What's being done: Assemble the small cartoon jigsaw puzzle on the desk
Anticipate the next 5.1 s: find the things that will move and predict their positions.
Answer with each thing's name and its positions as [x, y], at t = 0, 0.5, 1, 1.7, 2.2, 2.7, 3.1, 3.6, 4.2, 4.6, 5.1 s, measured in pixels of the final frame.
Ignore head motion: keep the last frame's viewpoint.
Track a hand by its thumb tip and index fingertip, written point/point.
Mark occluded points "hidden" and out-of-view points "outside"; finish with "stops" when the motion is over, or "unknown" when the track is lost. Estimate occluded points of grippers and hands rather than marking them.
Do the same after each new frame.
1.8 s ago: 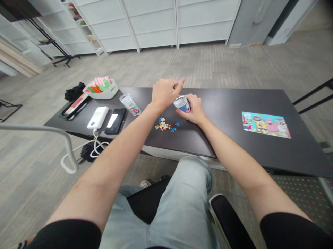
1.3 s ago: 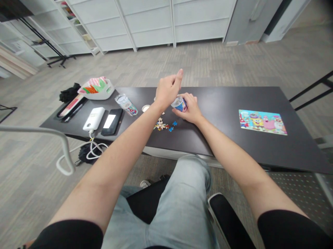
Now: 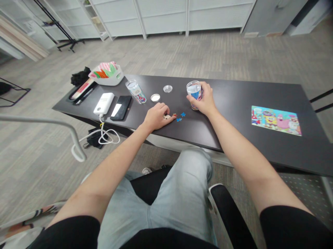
left hand: [174, 117]/[167, 117] [173, 118]/[167, 117] [172, 119]/[165, 118] [172, 119]/[165, 121] [169, 100]/[161, 106] [195, 74]/[183, 85] [199, 62]/[187, 83] [199, 52]/[194, 76] [161, 113]/[161, 107] [161, 137]/[169, 125] [155, 138]/[166, 136]
right hand: [183, 99]/[190, 88] [184, 99]/[191, 89] [185, 99]/[192, 88] [184, 99]/[191, 88] [181, 102]/[187, 89] [178, 103]/[185, 91] [178, 103]/[184, 91] [178, 103]/[184, 90] [179, 102]/[186, 89] [182, 101]/[189, 89] [183, 101]/[190, 89]

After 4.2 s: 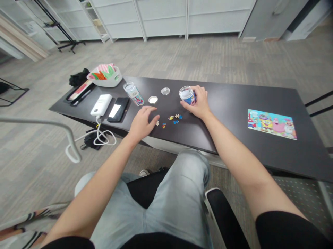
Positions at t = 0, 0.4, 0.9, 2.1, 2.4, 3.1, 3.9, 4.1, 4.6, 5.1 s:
yellow puzzle piece: [171, 118] [171, 118] [171, 118] [171, 118] [171, 118] [171, 118] [171, 118] [171, 118] [172, 118] [177, 94]
left hand: [159, 115]/[159, 109] [158, 139]/[167, 127] [152, 140]/[163, 139] [181, 91]/[187, 87] [184, 91]/[189, 85] [168, 121]/[170, 117] [177, 90]/[181, 86] [173, 113]/[173, 106] [175, 123]/[170, 119] [178, 101]/[175, 95]

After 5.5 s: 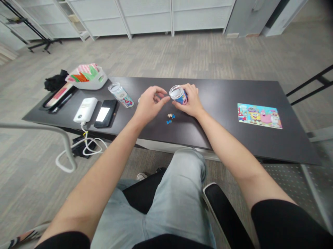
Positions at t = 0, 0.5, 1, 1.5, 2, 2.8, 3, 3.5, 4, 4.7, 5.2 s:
cream puzzle piece: [170, 116] [171, 116] hidden hidden hidden [167, 123] [168, 123] hidden hidden hidden hidden
left hand: [166, 100]/[165, 95] [172, 117]/[171, 116] [176, 121]/[175, 117] [177, 123]/[176, 118] [176, 122]/[174, 117] [170, 127]/[167, 122] [171, 129]/[168, 123] [170, 128]/[169, 125] [169, 127]/[169, 125] [176, 126]/[176, 120] [172, 126]/[173, 122]

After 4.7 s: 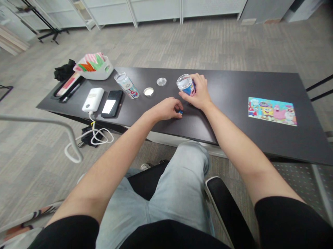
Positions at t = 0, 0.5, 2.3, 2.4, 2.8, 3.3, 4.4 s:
clear plastic jar with blue cartoon label: [186, 86] [186, 86] [167, 72] [167, 72] stops
small SpongeBob jigsaw puzzle: [272, 111] [272, 111] [272, 111] [272, 111] [267, 108] [213, 99] [188, 102]
left hand: [181, 118]/[181, 112] [177, 118]/[178, 115] [154, 113]/[158, 109] [154, 112]/[157, 108] [155, 109]/[156, 103] [158, 111]/[158, 102] [180, 113]/[177, 95]
right hand: [173, 94]/[181, 82] [173, 95]/[181, 82] [164, 88]/[170, 76] unknown

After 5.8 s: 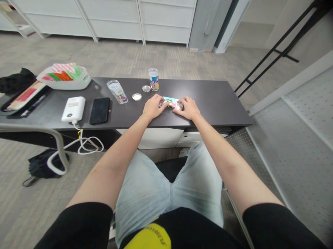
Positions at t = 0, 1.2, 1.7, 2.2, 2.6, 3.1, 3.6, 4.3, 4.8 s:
left hand: [167, 105]/[165, 103] [169, 106]/[167, 100] [169, 106]/[159, 98] [166, 109]/[161, 109] [167, 109]/[162, 112] [153, 102]/[154, 105] [155, 116]/[153, 114] [166, 103]/[163, 95] [168, 101]/[168, 97]
right hand: [174, 111]/[176, 104] [174, 111]/[176, 105] [177, 107]/[180, 102] [174, 109]/[182, 108] [173, 105]/[183, 110] [181, 100]/[184, 99] [181, 103]/[182, 101] [182, 103]/[182, 101] [184, 99]/[187, 97]

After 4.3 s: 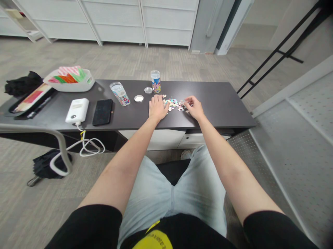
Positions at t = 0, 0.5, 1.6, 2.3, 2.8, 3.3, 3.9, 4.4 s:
left hand: [168, 104]/[164, 97] [170, 102]/[170, 98] [160, 97]/[161, 97] [178, 111]/[180, 104] [180, 107]/[180, 106] [174, 103]/[175, 100] [165, 106]/[165, 106] [164, 106]/[164, 106]
right hand: [183, 104]/[184, 102] [186, 100]/[189, 98] [185, 99]/[187, 100] [181, 102]/[185, 100] [180, 104]/[183, 102] [181, 103]/[184, 101] [174, 109]/[177, 105] [171, 109]/[170, 100]

